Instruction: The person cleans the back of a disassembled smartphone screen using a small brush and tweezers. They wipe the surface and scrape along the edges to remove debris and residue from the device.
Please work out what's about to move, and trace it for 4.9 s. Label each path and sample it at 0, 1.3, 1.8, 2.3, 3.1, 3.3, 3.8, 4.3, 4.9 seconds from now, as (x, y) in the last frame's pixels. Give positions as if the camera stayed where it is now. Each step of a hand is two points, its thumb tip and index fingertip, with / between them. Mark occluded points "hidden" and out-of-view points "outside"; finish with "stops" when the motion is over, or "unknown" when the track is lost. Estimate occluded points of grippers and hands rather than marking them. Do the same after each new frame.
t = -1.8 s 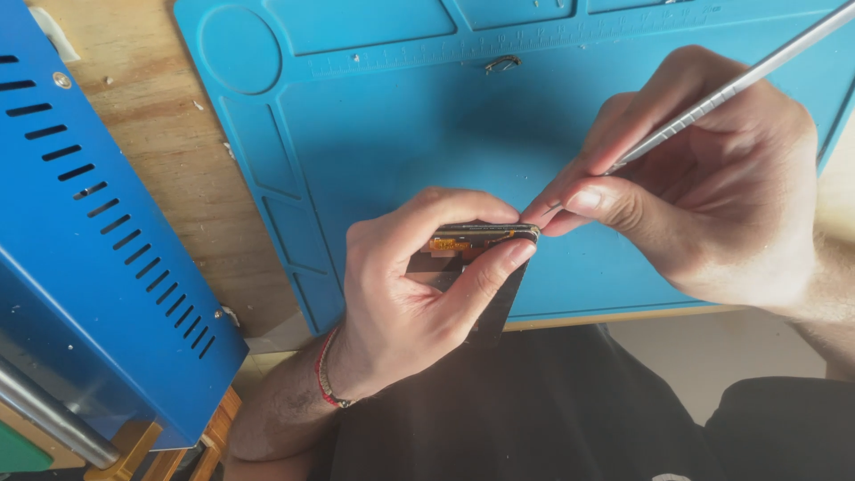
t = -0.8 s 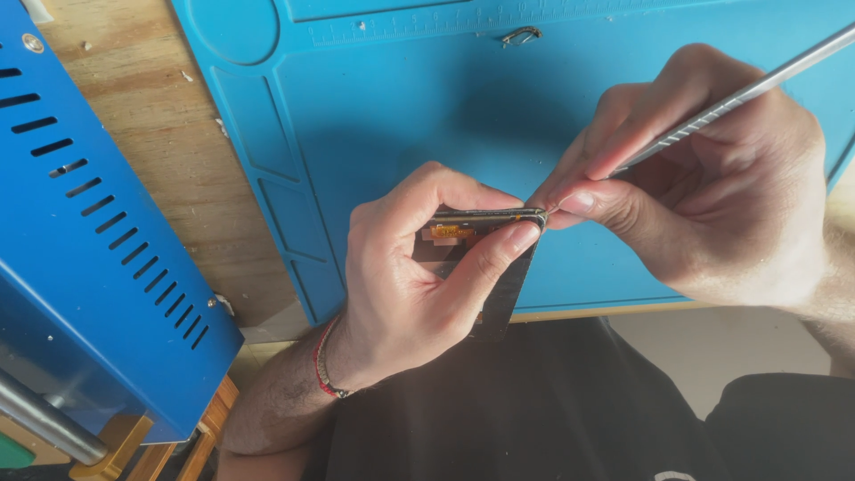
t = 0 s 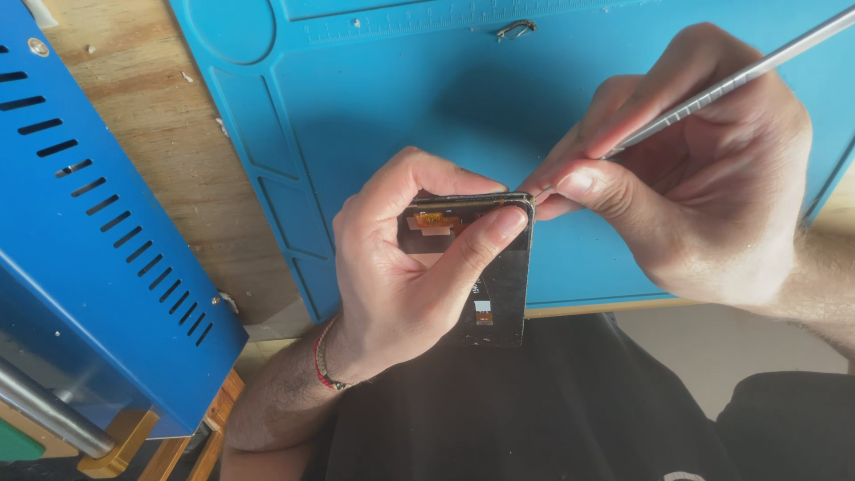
metal scalpel: (705, 98) (717, 109) (706, 118) (704, 133) (708, 129) (713, 125) (702, 123) (709, 127) (707, 118)
left hand: (516, 215)/(484, 204) (518, 209)/(477, 198) (512, 205)/(475, 197) (507, 201)/(466, 191) (511, 201)/(469, 194) (518, 202)/(479, 198) (519, 208)/(483, 204) (519, 208)/(478, 201) (522, 211)/(488, 207)
right hand: (561, 174)/(622, 140) (571, 176)/(634, 138) (563, 186)/(619, 154) (555, 199)/(611, 167) (567, 186)/(598, 169) (570, 184)/(601, 173) (564, 174)/(590, 184) (555, 180)/(584, 193) (560, 197)/(604, 178)

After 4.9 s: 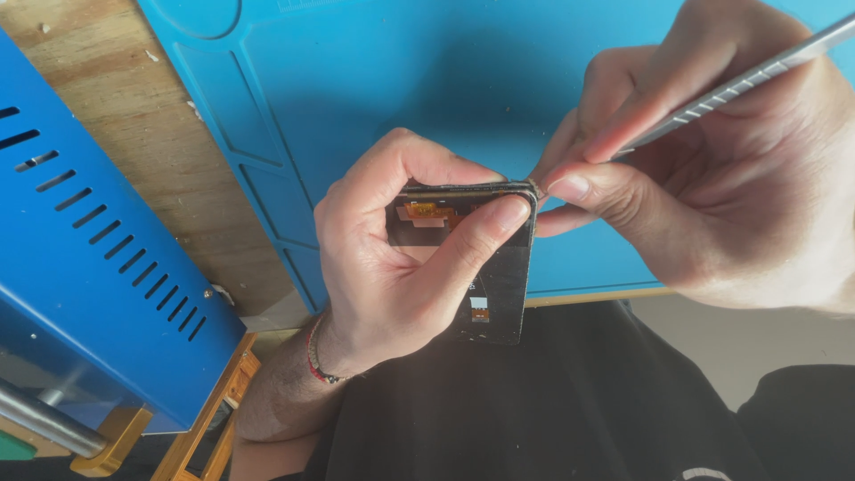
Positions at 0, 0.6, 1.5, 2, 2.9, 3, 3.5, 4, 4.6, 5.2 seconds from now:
metal scalpel: (728, 91) (731, 101) (725, 112) (703, 132) (692, 123) (688, 124) (676, 126) (651, 137) (744, 90) (718, 154)
left hand: (515, 204)/(477, 199) (510, 205)/(469, 194) (500, 191)/(456, 186) (496, 194)/(456, 182) (499, 201)/(459, 196) (499, 198)/(458, 191) (499, 201)/(458, 190) (487, 192)/(447, 181) (499, 206)/(483, 190) (492, 204)/(469, 203)
right hand: (557, 186)/(607, 163) (556, 200)/(590, 173) (560, 200)/(625, 137) (551, 221)/(604, 170) (553, 215)/(600, 165) (550, 225)/(592, 180) (547, 229)/(581, 193) (534, 240)/(557, 216) (564, 184)/(602, 136) (553, 215)/(596, 188)

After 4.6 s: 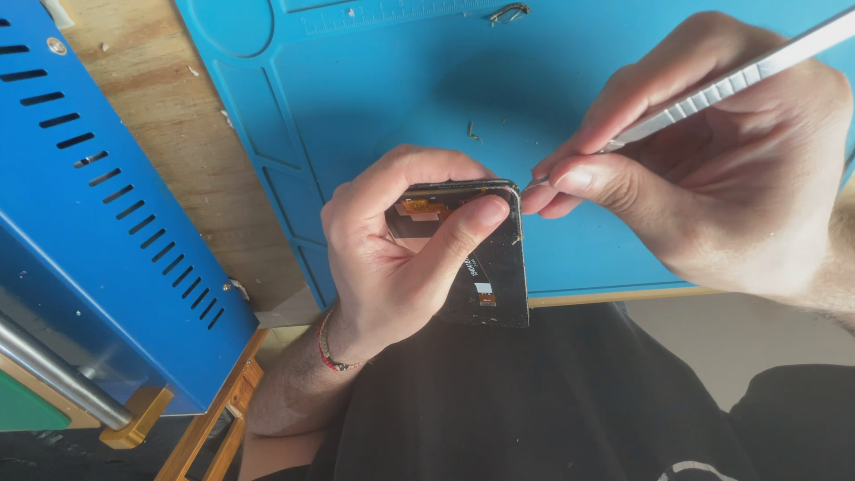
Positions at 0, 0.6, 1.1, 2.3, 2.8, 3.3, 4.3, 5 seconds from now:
cracked black smartphone screen: (460, 249) (459, 252) (463, 267) (469, 271) (472, 269) (468, 247) (462, 249) (456, 253)
metal scalpel: (708, 95) (689, 151) (690, 249) hidden hidden hidden (688, 160) (671, 152)
left hand: (499, 197)/(485, 185) (493, 196)/(472, 197) (485, 231)/(467, 217) (480, 228)/(466, 217) (484, 222)/(470, 214) (494, 202)/(472, 199) (488, 191)/(472, 191) (484, 189)/(470, 189)
right hand: (557, 178)/(590, 136) (548, 207)/(585, 182) (562, 244)/(536, 250) unknown

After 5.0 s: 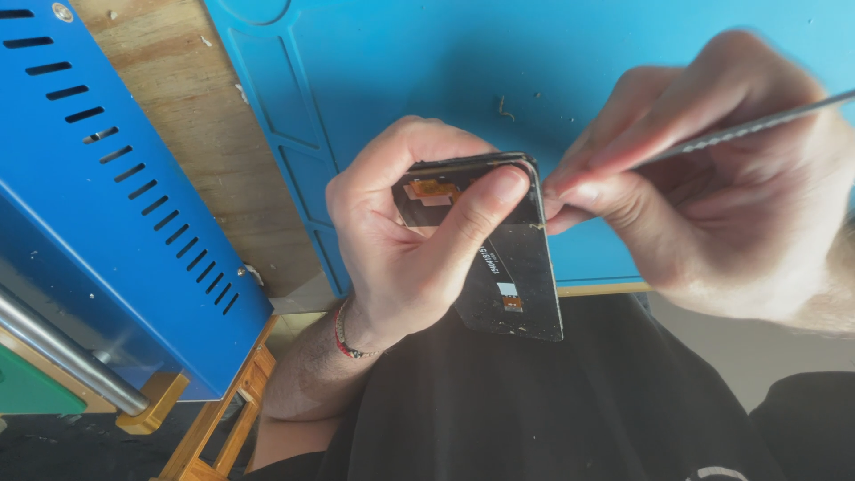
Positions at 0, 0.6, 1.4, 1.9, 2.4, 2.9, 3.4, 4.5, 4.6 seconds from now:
cracked black smartphone screen: (481, 243) (477, 241) (469, 241) (478, 223) (485, 212) (450, 153) (456, 153) (439, 258) (444, 254)
metal scalpel: (721, 135) (718, 152) (747, 298) (758, 92) (818, 76) (758, 96) (757, 117) (659, 307) (653, 309)
left hand: (514, 174)/(497, 175) (503, 168)/(485, 165) (480, 161)/(462, 155) (458, 164)/(355, 80) (560, 247)/(446, 108) (493, 163)/(418, 91) (507, 163)/(435, 83) (457, 281)/(417, 202) (465, 279)/(417, 198)
right hand: (572, 192)/(588, 191) (568, 210)/(602, 187) (642, 280)/(603, 256) (570, 195)/(601, 164) (646, 165)/(684, 121) (576, 159)/(618, 146) (577, 144)/(599, 165) (545, 320)/(527, 284) (542, 327)/(529, 288)

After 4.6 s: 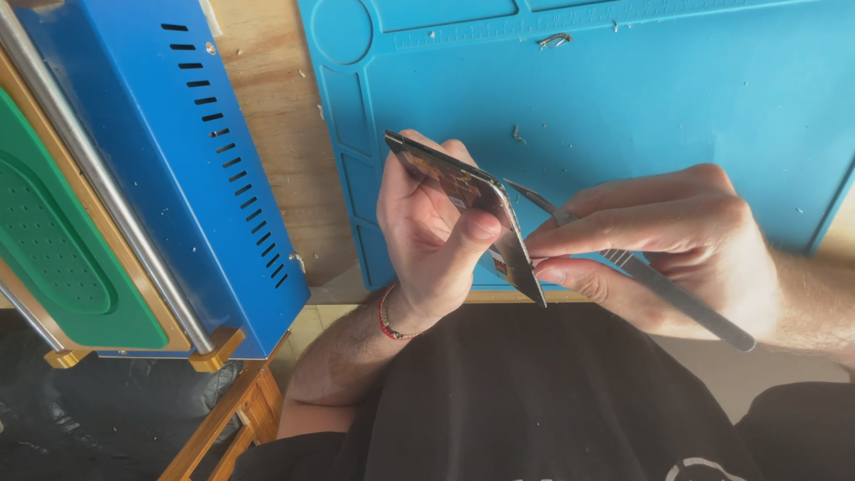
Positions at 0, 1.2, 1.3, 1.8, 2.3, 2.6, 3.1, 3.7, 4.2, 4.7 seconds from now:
cracked black smartphone screen: (476, 214) (486, 219) (486, 218) (485, 218) (528, 306) (454, 275) (450, 291) (502, 309) (510, 313) (529, 320)
metal scalpel: (631, 265) (616, 265) (617, 264) (619, 259) (705, 386) outside (696, 106) (657, 277) (632, 276) (760, 174)
left hand: (493, 221)/(457, 178) (484, 208)/(479, 164) (481, 210)/(476, 168) (487, 220)/(471, 159) (559, 357)/(553, 371) (496, 326)/(490, 339) (488, 341)/(486, 356) (525, 346)/(522, 359) (541, 333)/(523, 350) (547, 363)/(539, 376)
right hand: (547, 282)/(537, 250) (545, 260)/(544, 257) (542, 262)/(539, 258) (544, 257)/(545, 254) (669, 301)/(645, 317) (738, 246)/(730, 290) (665, 76)/(635, 82) (600, 284)/(570, 294) (579, 278)/(577, 282) (634, 190)/(659, 179)

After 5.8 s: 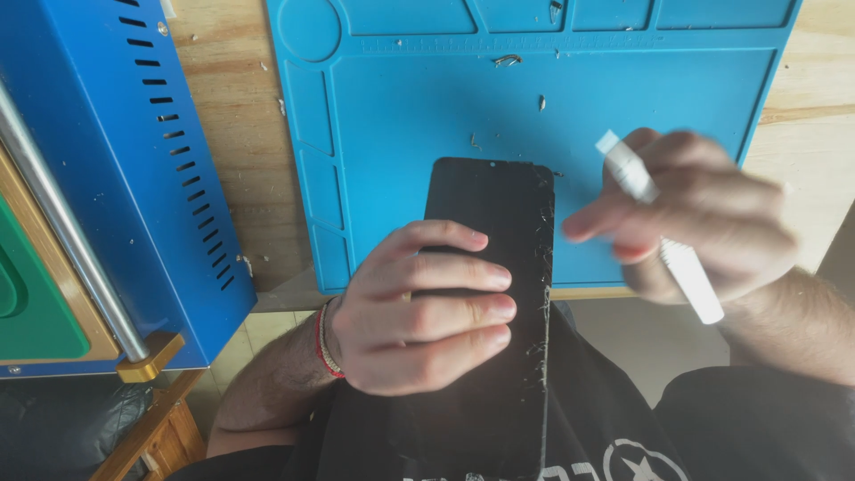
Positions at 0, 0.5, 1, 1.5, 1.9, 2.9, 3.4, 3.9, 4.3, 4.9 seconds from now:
cracked black smartphone screen: (484, 310) (441, 153) (429, 157) (426, 144) (426, 140) (423, 142) (431, 141) (437, 144) (435, 144) (456, 308)
metal scalpel: (657, 220) (680, 161) (615, 142) (621, 147) (631, 134) (619, 148) (614, 148) (612, 148) (614, 144) (601, 247)
left hand: (501, 322)/(499, 332) (461, 164)/(401, 86) (485, 174)/(371, 105) (474, 161)/(387, 133) (477, 160)/(380, 112) (467, 152)/(392, 132) (480, 159)/(393, 118) (486, 164)/(377, 99) (483, 165)/(382, 100) (469, 272)/(466, 289)
right hand: (619, 240)/(595, 220) (595, 167)/(574, 146) (563, 155)/(603, 138) (572, 158)/(600, 130) (567, 152)/(571, 140) (554, 162)/(558, 174) (545, 164)/(545, 177) (544, 164)/(545, 177) (544, 154)/(542, 165) (541, 269)/(526, 247)

